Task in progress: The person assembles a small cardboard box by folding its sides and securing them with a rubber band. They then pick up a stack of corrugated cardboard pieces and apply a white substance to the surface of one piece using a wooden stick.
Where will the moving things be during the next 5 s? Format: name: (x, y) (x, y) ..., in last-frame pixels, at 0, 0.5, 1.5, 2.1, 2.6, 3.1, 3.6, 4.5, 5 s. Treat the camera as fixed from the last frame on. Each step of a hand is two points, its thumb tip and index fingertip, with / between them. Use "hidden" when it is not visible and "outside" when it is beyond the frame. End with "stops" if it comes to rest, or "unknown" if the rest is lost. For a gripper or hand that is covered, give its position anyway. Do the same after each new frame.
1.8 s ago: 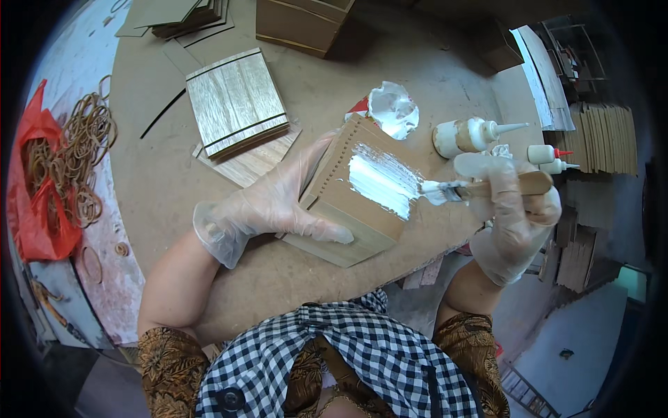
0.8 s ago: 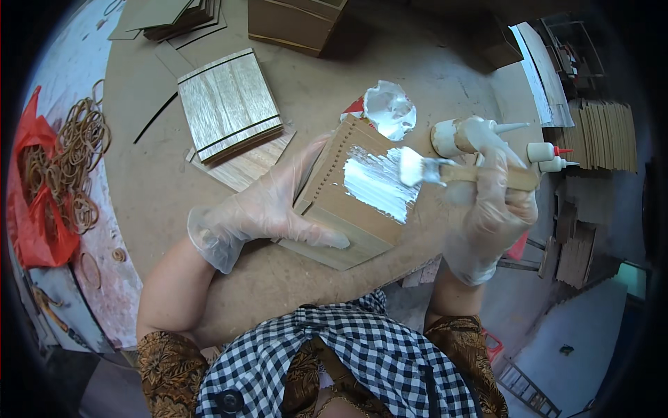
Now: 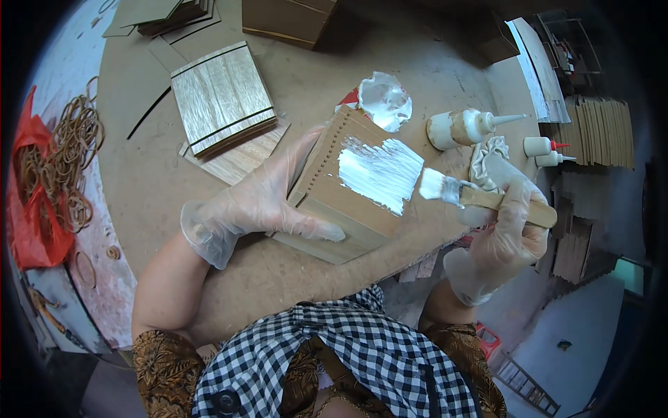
wooden-handled glue brush: (486, 200) (481, 221) (454, 245) (434, 263) (425, 259) (479, 248) (414, 196) (370, 162) (450, 189)
right hand: (520, 186)/(508, 173) (516, 207)/(505, 194) (484, 232)/(467, 221) (430, 290)/(443, 259) (413, 286)/(440, 257) (512, 239)/(496, 231) (420, 165)/(411, 167) (367, 135)/(361, 140) (477, 157)/(464, 154)

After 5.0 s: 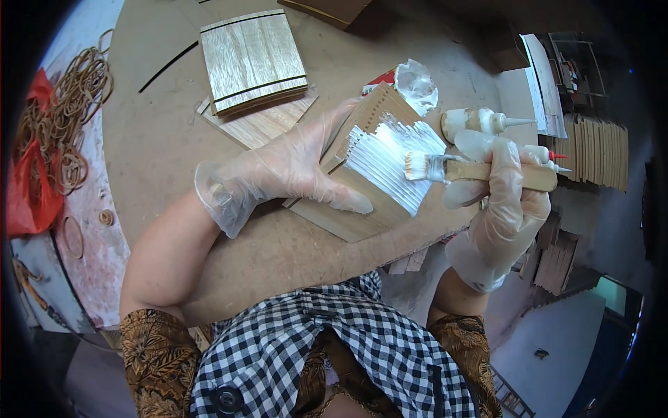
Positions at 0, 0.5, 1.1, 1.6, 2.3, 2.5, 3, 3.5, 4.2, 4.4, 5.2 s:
wooden-handled glue brush: (478, 171) (483, 142) (479, 125) (437, 80) (442, 69) (446, 68) (482, 113) (443, 62) (480, 157) (490, 169) (485, 100)
right hand: (505, 145)/(492, 142) (514, 121)/(487, 123) (514, 111)/(485, 111) (453, 48)/(424, 57) (450, 36)/(422, 50) (468, 48)/(439, 43) (493, 102)/(484, 104) (457, 53)/(440, 47) (503, 159)/(490, 151) (513, 171)/(504, 165) (503, 80)/(485, 73)

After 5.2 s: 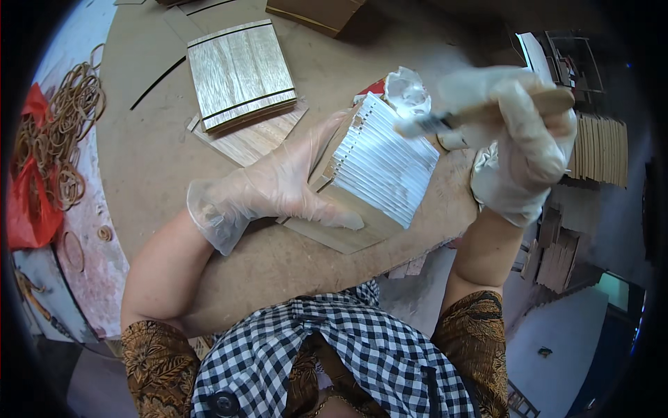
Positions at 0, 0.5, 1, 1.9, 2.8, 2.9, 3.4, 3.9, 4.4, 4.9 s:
wooden-handled glue brush: (480, 113) (424, 106) (483, 167) (467, 177) (445, 178) (419, 161) (460, 184) (374, 132) (439, 183) (453, 159)
left hand: (351, 235)/(355, 119) (349, 236)/(355, 122) (350, 230)/(357, 116) (352, 230)/(359, 116) (353, 230)/(361, 114) (355, 231)/(364, 119) (355, 232)/(363, 117) (354, 231)/(368, 143) (354, 229)/(357, 114) (358, 232)/(366, 123)
right hand: (499, 91)/(480, 84) (415, 99)/(406, 89) (497, 151)/(487, 140) (475, 169)/(470, 163) (439, 174)/(441, 159) (405, 161)/(410, 149) (479, 172)/(469, 159) (371, 131)/(367, 110) (442, 168)/(435, 156) (475, 159)/(468, 143)

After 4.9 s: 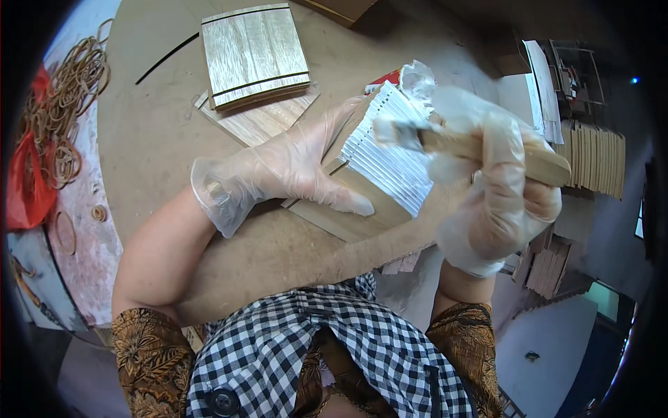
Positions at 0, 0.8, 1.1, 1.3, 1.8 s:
wooden-handled glue brush: (467, 146) (504, 145) (497, 195) (477, 215) (492, 181)
right hand: (488, 147)/(481, 132) (555, 159)/(546, 132) (525, 194)/(516, 177) (493, 207)/(478, 191) (530, 179)/(517, 160)

